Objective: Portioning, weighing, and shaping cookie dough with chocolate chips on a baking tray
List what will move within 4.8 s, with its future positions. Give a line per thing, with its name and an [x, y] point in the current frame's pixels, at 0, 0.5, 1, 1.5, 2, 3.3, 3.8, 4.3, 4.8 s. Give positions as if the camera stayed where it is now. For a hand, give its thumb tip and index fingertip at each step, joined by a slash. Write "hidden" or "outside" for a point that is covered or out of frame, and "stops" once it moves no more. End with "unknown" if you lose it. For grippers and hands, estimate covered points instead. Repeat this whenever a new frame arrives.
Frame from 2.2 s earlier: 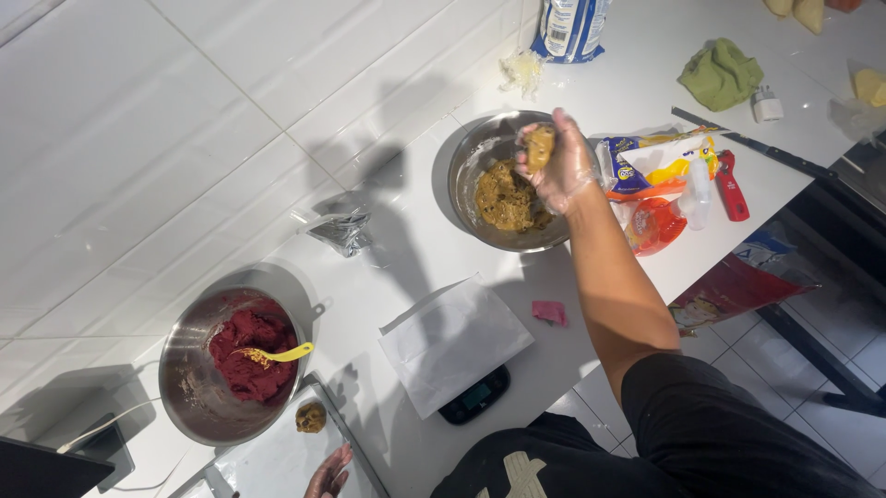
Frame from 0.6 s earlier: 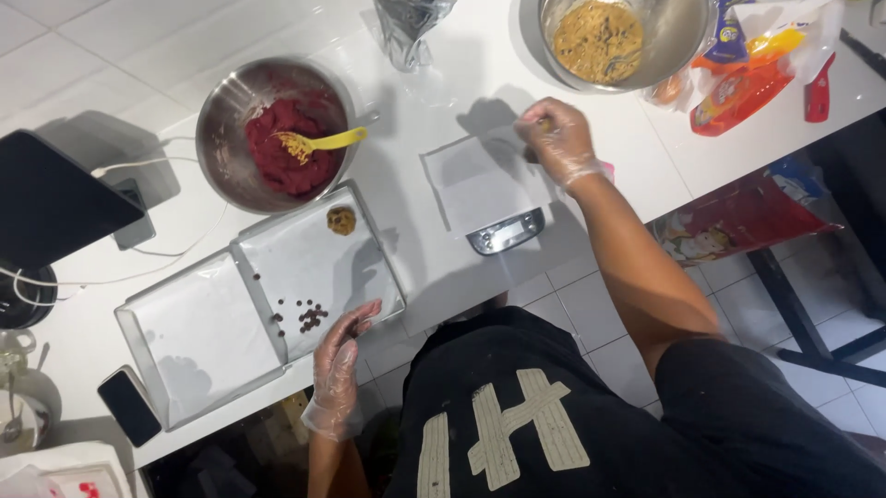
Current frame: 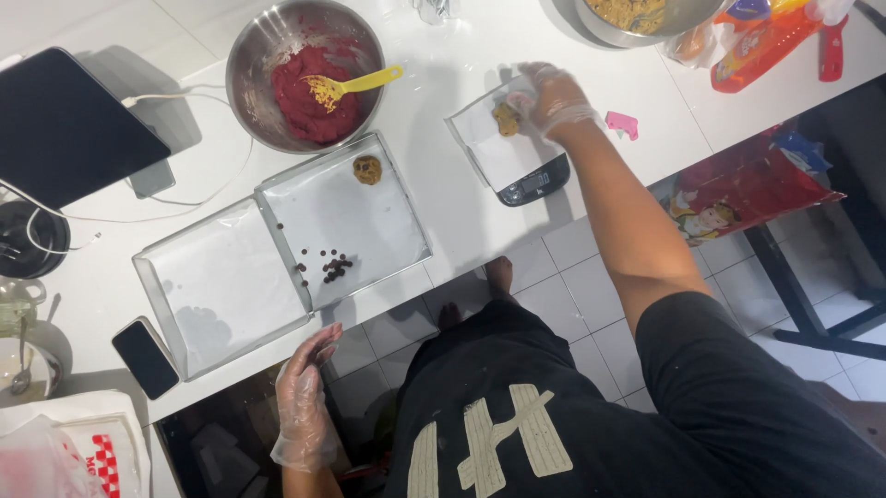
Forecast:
small pinch of cookie dough: hidden hidden hidden hidden hidden hidden hidden [566, 59] [516, 115]
left hand: [311, 366]/[332, 331] [344, 316]/[367, 286] [442, 234]/[442, 230] [475, 157]/[463, 169] [461, 153]/[457, 162] [412, 247]/[401, 231] [414, 216]/[399, 207] [371, 230]/[365, 214] [322, 281]/[325, 259]
right hand: [514, 95]/[519, 67] [718, 168]/[712, 159] [630, 155]/[647, 133] [589, 111]/[598, 100] [587, 120]/[583, 113] outside outside [566, 69]/[571, 54] [523, 113]/[517, 111]

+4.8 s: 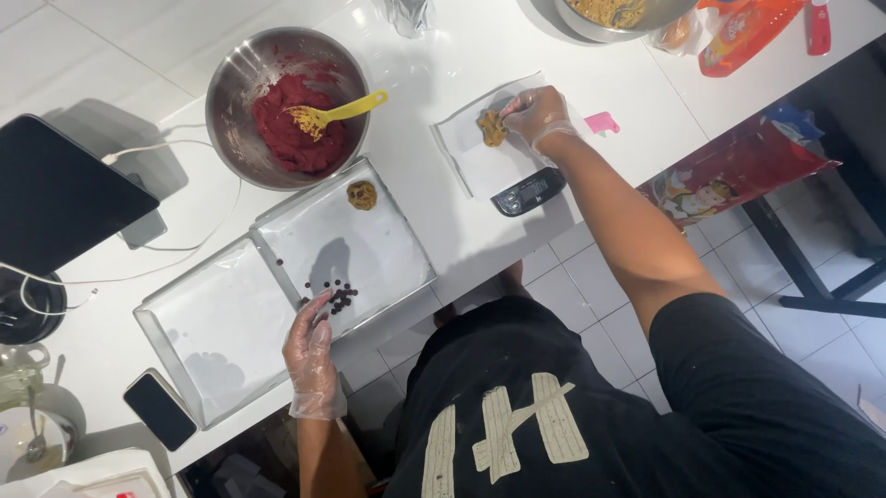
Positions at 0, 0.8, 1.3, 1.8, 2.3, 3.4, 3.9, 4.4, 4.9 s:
portion of chocolate chip cookie dough: [491, 127] [491, 127] [490, 122] [490, 117] [555, 114] [375, 314] [334, 318] [313, 319] [303, 336]
left hand: [326, 321]/[325, 296] [331, 298]/[331, 278] [456, 198]/[448, 203] [472, 197]/[473, 201] [458, 180]/[440, 182] [333, 295]/[385, 271] [307, 346]/[323, 302] [279, 319]/[299, 304] [246, 377]/[295, 296]
right hand: [509, 120]/[503, 119] [596, 22]/[601, 27] [499, 125]/[491, 67] [489, 125]/[482, 108] [542, 83]/[546, 95] [329, 382]/[329, 267] [306, 352]/[307, 333] [289, 357]/[287, 350] [290, 367]/[281, 333]

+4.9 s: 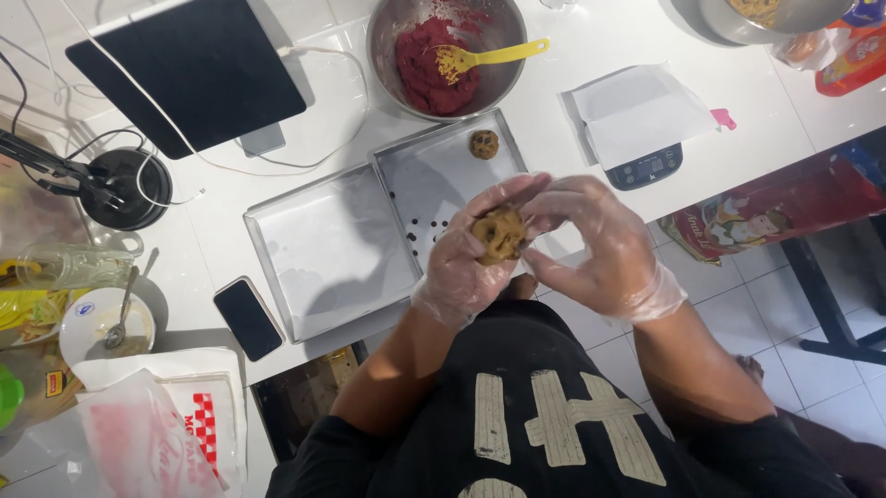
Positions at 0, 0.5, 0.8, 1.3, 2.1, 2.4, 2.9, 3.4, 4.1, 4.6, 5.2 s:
portion of chocolate chip cookie dough: [498, 234] [512, 244] [497, 237] [491, 242] [495, 236] [514, 237] [508, 238] [502, 242] [496, 253] [486, 249] [486, 253]
left hand: [481, 246]/[527, 183] [498, 276]/[544, 185] [486, 229]/[518, 184] [468, 230]/[503, 192] [458, 223]/[513, 170] [476, 204]/[524, 171] [482, 212]/[523, 171] [504, 258]/[530, 208] [476, 233]/[524, 196] [466, 243]/[505, 185] [479, 276]/[507, 194]
right hand: [518, 246]/[528, 207] [511, 259]/[509, 227] [506, 266]/[524, 221] [505, 256]/[517, 226] [500, 276]/[524, 196] [480, 260]/[504, 193] [475, 268]/[501, 199] [519, 261]/[506, 237] [508, 261]/[519, 225] [511, 265]/[509, 231] [500, 273]/[509, 244]

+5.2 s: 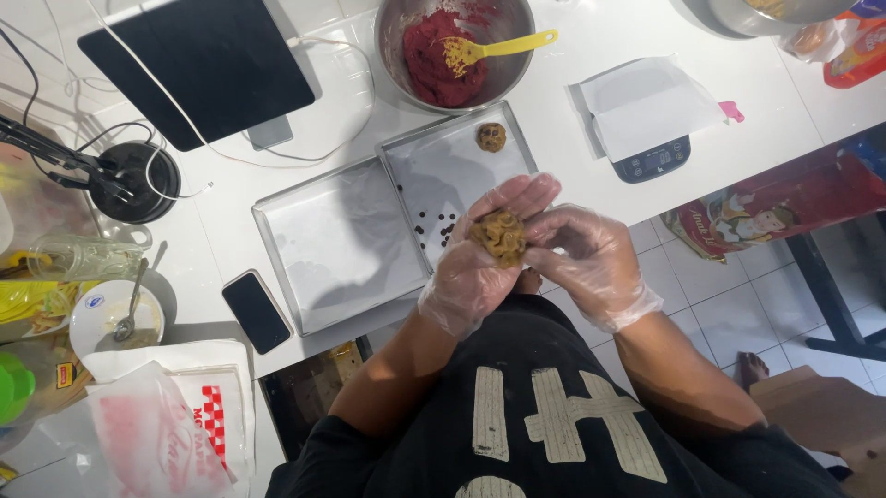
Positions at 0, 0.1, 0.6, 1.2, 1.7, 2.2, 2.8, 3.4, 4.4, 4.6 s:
portion of chocolate chip cookie dough: [498, 238] [498, 241] [478, 271] [350, 288] [322, 307] [379, 261] [437, 251] [441, 259] [386, 260] [407, 246]
left hand: [492, 261]/[520, 178] [459, 234]/[518, 173] [427, 229]/[485, 191] [286, 278]/[338, 229] [259, 312]/[295, 264] [320, 253]/[360, 211] [390, 222]/[441, 190] [399, 221]/[451, 194] [335, 243]/[377, 209] [360, 227]/[401, 197]
right hand: [513, 258]/[522, 229] [528, 260]/[545, 202] [452, 273]/[445, 249] [482, 183]/[478, 177] [468, 231]/[457, 225] [468, 215]/[469, 211] [456, 250]/[447, 248] [445, 255]/[428, 241] [472, 224]/[472, 220] [470, 205]/[468, 205]

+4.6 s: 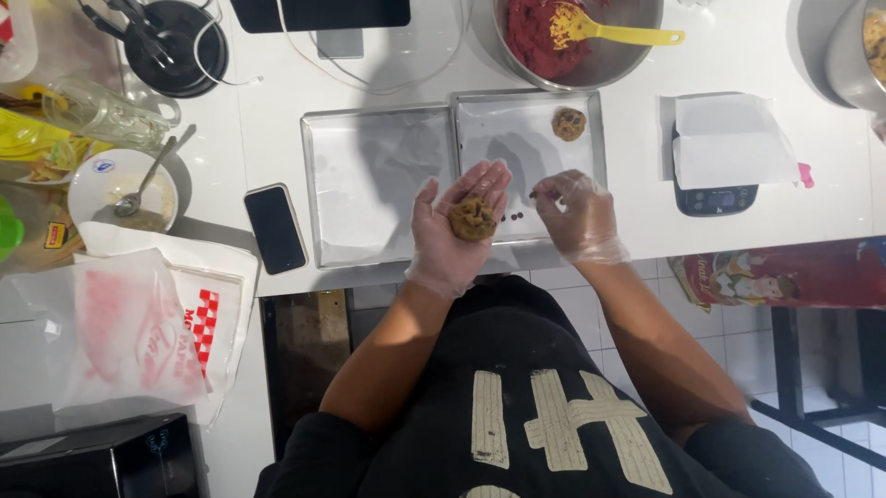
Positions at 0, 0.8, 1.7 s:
portion of chocolate chip cookie dough: [472, 217] [453, 217] [525, 216]
left hand: [431, 182]/[481, 165] [412, 184]/[458, 168] [506, 171]/[550, 164]
right hand: [537, 194]/[536, 193] [526, 217]/[525, 213] [551, 240]/[575, 205]

